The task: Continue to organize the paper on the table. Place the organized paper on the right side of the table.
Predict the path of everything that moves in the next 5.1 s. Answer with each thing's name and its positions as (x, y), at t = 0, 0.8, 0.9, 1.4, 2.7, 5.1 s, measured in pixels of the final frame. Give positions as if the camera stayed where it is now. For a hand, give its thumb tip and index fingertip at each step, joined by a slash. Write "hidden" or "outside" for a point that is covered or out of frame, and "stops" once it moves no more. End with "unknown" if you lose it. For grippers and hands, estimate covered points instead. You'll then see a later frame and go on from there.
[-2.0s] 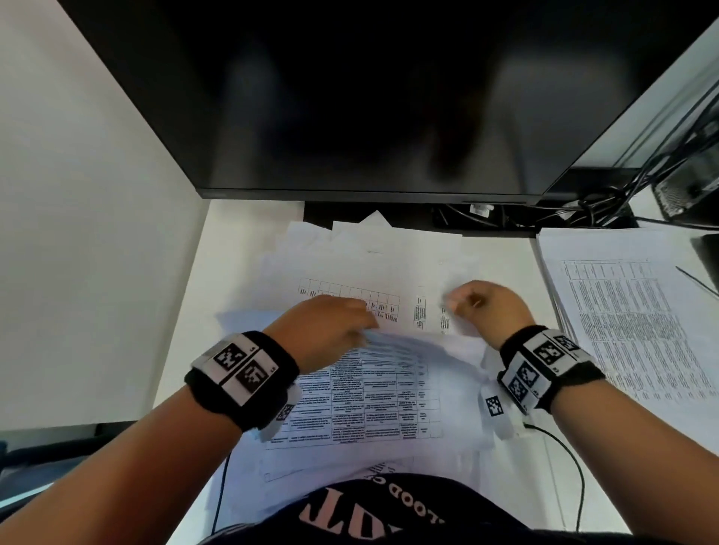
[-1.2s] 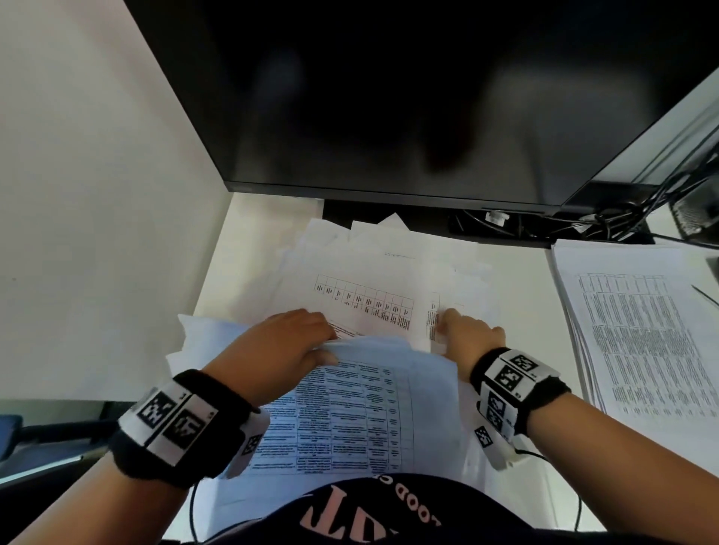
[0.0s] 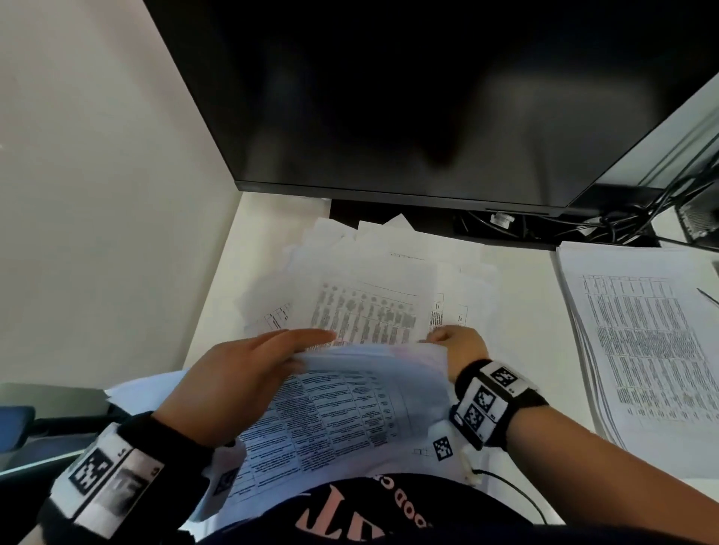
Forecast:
bundle of printed sheets: (320, 418) (308, 315) (328, 319) (429, 327) (432, 293) hidden
left hand: (307, 361)/(332, 337) (224, 290)/(229, 299) (250, 295)/(259, 298) (343, 292)/(339, 273) (336, 276)/(331, 254) unknown
right hand: (425, 350)/(429, 357) (456, 336)/(484, 346) (467, 340)/(484, 348) (546, 296)/(510, 290) (534, 230)/(615, 131) unknown

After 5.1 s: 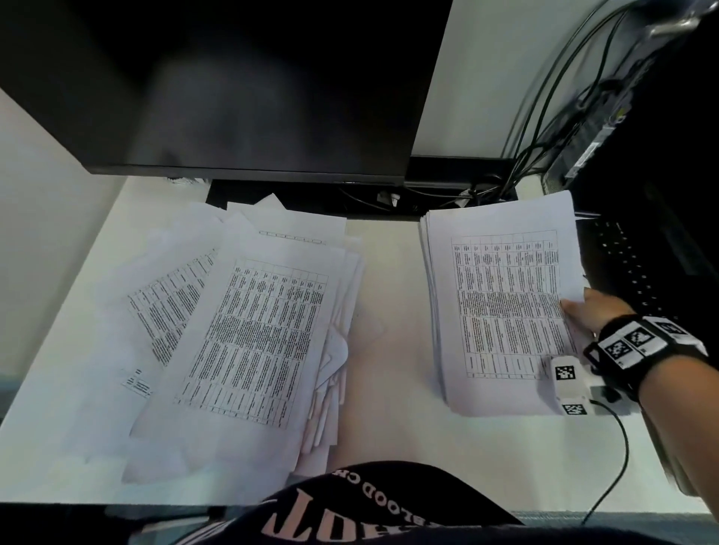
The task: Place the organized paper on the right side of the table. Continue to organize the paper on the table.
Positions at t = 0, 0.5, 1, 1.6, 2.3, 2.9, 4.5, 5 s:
bundle of printed sheets: (256, 339) (256, 339) (256, 339) (264, 345) (186, 351) (224, 328) (234, 314) (233, 313)

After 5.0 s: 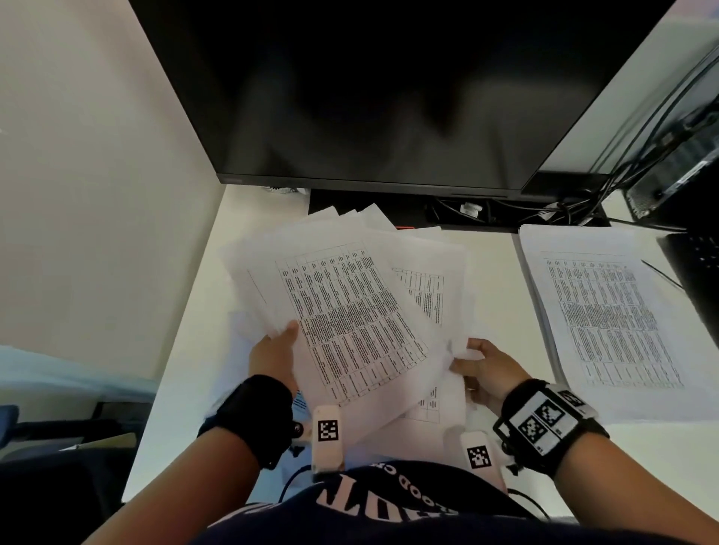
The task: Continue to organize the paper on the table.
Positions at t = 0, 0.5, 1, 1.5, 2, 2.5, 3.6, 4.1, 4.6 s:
bundle of printed sheets: (348, 320) (291, 312) (363, 316) (356, 338) (349, 331) (368, 326) (389, 252) (380, 259) (404, 264)
left hand: (298, 317)/(296, 329) (233, 304)/(222, 315) (280, 309)/(269, 314) (326, 322)/(308, 318) (322, 307)/(294, 307) (345, 307)/(321, 285) (369, 270)/(351, 244) (354, 293)/(342, 271) (382, 296)/(370, 268)
right hand: (447, 369)/(453, 348) (508, 328)/(501, 318) (476, 332)/(465, 323) (452, 318)/(439, 308) (445, 308)/(436, 303) (434, 299)/(433, 292) (465, 242)/(504, 195) (507, 186)/(510, 146) (485, 286)/(485, 257)

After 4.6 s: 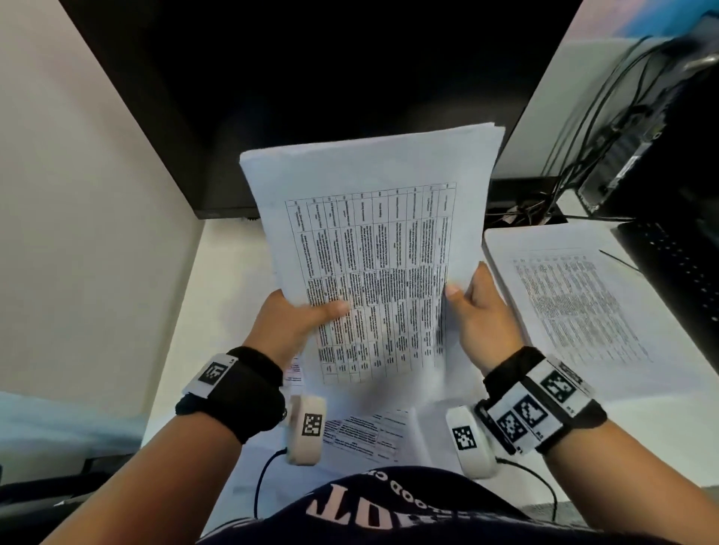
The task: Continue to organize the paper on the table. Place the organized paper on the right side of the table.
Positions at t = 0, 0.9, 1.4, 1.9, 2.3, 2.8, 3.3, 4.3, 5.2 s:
bundle of printed sheets: (376, 275) hidden hidden (565, 298) stops
bundle of printed sheets: (347, 348) (347, 348) (347, 348) (347, 348) (340, 339) (333, 348) (356, 360) (361, 345) (324, 347)

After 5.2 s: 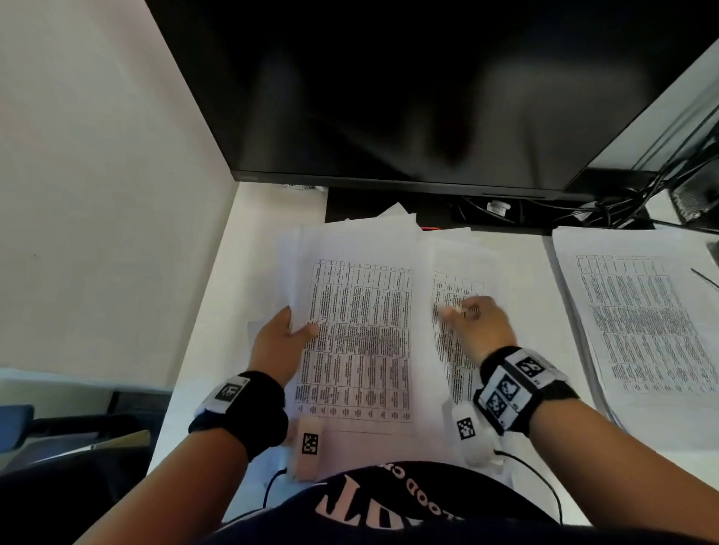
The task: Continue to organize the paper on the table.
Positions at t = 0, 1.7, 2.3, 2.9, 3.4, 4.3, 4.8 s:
bundle of printed sheets: (359, 339) (375, 372) (324, 335) (332, 311) (366, 322) (412, 248) (421, 245)
left hand: (317, 320)/(299, 309) (320, 356)/(321, 347) (271, 340)/(271, 325) (273, 322)/(279, 315) (321, 321)/(295, 292) (324, 251)/(311, 231) (351, 262)/(353, 245)
right hand: (438, 307)/(462, 301) (500, 310)/(493, 280) (438, 282)/(451, 249) (443, 309)/(438, 298) (440, 312)/(439, 305) (536, 257)/(563, 220) (560, 223)/(635, 127)

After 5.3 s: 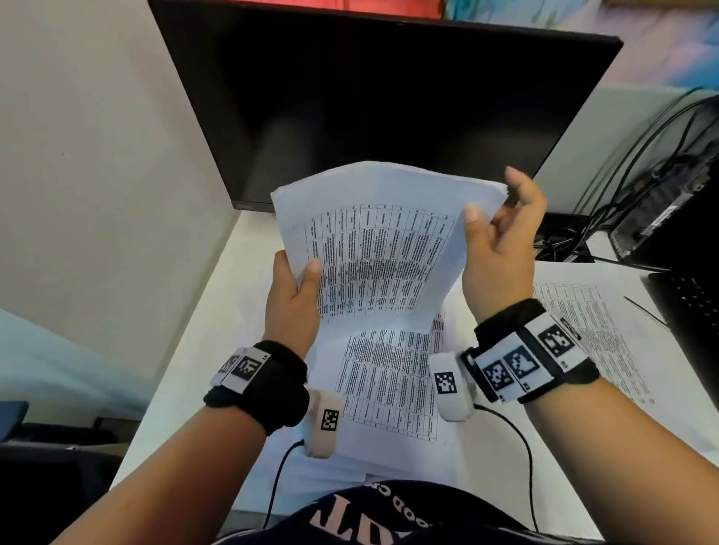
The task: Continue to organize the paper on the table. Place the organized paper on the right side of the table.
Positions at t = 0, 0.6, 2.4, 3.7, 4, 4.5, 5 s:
bundle of printed sheets: (376, 258) (393, 267) (580, 338) stops
bundle of printed sheets: (388, 376) (388, 376) (388, 376) (325, 367) (333, 384) (331, 377) (343, 382)
left hand: (315, 259)/(315, 243) (335, 250)/(335, 236) unknown
right hand: (473, 213)/(500, 179) (480, 257)/(483, 242) unknown

